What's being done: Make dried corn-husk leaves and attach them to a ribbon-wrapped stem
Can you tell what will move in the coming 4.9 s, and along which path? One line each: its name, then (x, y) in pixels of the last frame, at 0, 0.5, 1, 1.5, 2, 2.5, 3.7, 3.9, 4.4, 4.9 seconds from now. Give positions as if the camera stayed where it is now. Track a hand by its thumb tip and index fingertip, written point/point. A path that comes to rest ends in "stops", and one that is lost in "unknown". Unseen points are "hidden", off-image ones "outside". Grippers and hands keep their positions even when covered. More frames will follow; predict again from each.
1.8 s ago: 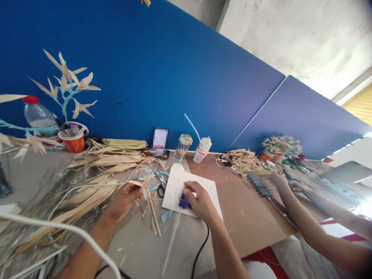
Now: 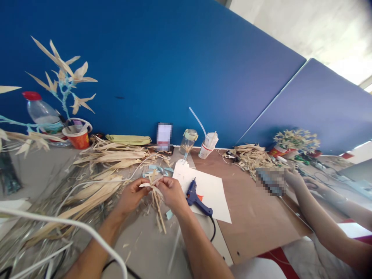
right hand: (157, 183)/(152, 187) (154, 183)/(151, 186) (151, 184)/(150, 185) (152, 187)/(145, 186) (158, 182)/(153, 181) (160, 178)/(158, 178) (155, 186)/(157, 186) (157, 185)/(158, 184) (150, 190)/(154, 190) (150, 193)/(152, 192)

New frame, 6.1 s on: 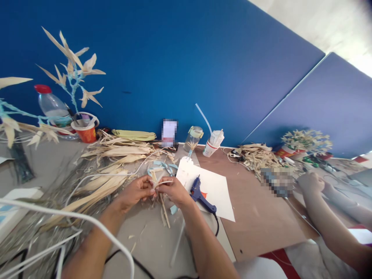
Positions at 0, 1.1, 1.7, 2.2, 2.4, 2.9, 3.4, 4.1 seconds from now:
right hand: (156, 189)/(156, 190) (164, 179)/(160, 175) (161, 186)/(163, 181) (163, 181)/(163, 184) (162, 183)/(161, 183) (160, 187)/(162, 187) (159, 187)/(160, 186) (159, 189)/(159, 189)

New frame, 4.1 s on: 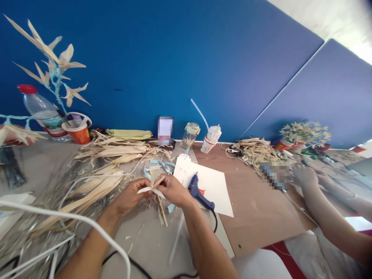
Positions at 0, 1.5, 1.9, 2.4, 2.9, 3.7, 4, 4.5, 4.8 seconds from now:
corn-husk leaf cluster: (152, 188) (152, 180) (149, 177) (153, 177) (151, 176) (149, 175) stops
left hand: (156, 191)/(150, 193) (154, 184)/(150, 187) (152, 180)/(150, 182) (153, 182)/(154, 184) (152, 180)/(153, 184) (151, 179)/(152, 183) (147, 180)/(149, 183) (144, 179)/(148, 181) (143, 179)/(147, 185)
right hand: (154, 189)/(154, 189) (153, 185)/(154, 184) (153, 182)/(156, 179) (155, 182)/(154, 179) (153, 180)/(155, 179) (151, 182)/(151, 178) (149, 184)/(147, 180) (147, 185)/(146, 179) (159, 174)/(156, 173)

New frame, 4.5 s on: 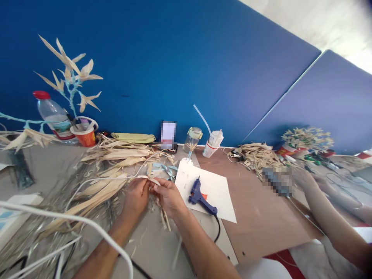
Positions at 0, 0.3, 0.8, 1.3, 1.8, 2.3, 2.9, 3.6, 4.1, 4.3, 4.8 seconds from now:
corn-husk leaf cluster: (149, 177) (151, 179) (152, 182) (151, 182) (152, 183) (142, 179) (148, 179) (146, 177) (143, 176) (140, 175) (142, 173)
right hand: (151, 188)/(150, 182) (164, 177)/(160, 177) (156, 184)/(160, 187) (160, 177)/(157, 186) (159, 186)/(161, 188) (174, 167)/(176, 180) (155, 183)/(157, 185) (164, 179)/(162, 173) (171, 171)/(170, 173) (176, 168)/(174, 173) (170, 178)/(169, 174)

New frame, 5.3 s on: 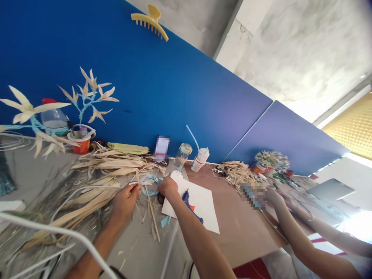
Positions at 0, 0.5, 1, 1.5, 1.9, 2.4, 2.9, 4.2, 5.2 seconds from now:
corn-husk leaf cluster: (138, 182) (136, 183) (137, 184) (138, 185) (137, 186) (126, 181) (122, 181) (127, 182) (127, 182)
black-handled scissors: (161, 194) (172, 172) (157, 189) (150, 194) (149, 194) (156, 190) (154, 203) (153, 205) (152, 205)
left hand: (140, 185)/(141, 187) (139, 186)/(139, 188) (141, 185)/(142, 189) (141, 186)/(142, 189) (138, 186)/(140, 190) (127, 183)/(130, 189) (123, 182)/(126, 185) (128, 183)/(132, 181) (127, 183)/(132, 181)
right hand: (162, 186)/(162, 184) (175, 167)/(175, 170) (162, 179)/(157, 183) (155, 185)/(154, 186) (148, 196)/(144, 187) (159, 197)/(152, 190) (164, 207)/(150, 210) (163, 211)/(147, 214) (162, 212)/(147, 214)

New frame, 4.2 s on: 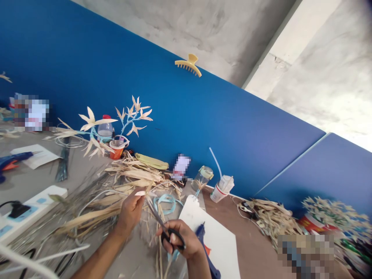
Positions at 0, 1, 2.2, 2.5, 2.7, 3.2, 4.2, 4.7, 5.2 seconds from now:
black-handled scissors: (163, 227) (163, 227) (172, 219) (173, 211) (172, 210) (164, 223) stops
left hand: (145, 195)/(149, 194) (144, 195)/(148, 194) (144, 194)/(146, 196) (146, 196)/(147, 202) (147, 197)/(148, 201) (143, 194)/(145, 197) stops
right hand: (173, 238)/(156, 236) (172, 239)/(156, 236) (179, 229)/(163, 221) (169, 211)/(170, 205) (168, 211)/(165, 208) (168, 230)/(158, 228) (168, 230)/(158, 230) (166, 230)/(158, 230) (162, 230)/(158, 229)

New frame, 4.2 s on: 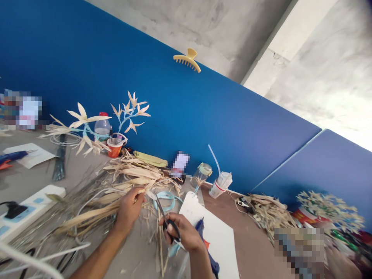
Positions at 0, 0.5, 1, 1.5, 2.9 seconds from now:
left hand: (144, 192)/(146, 194) (144, 193)/(146, 195) (144, 193)/(146, 195) (144, 192)/(145, 196) (147, 195)/(146, 202)
right hand: (168, 227)/(158, 227) (166, 227)/(158, 227) (162, 226)/(158, 226) (171, 226)/(161, 225) (173, 233)/(160, 236)

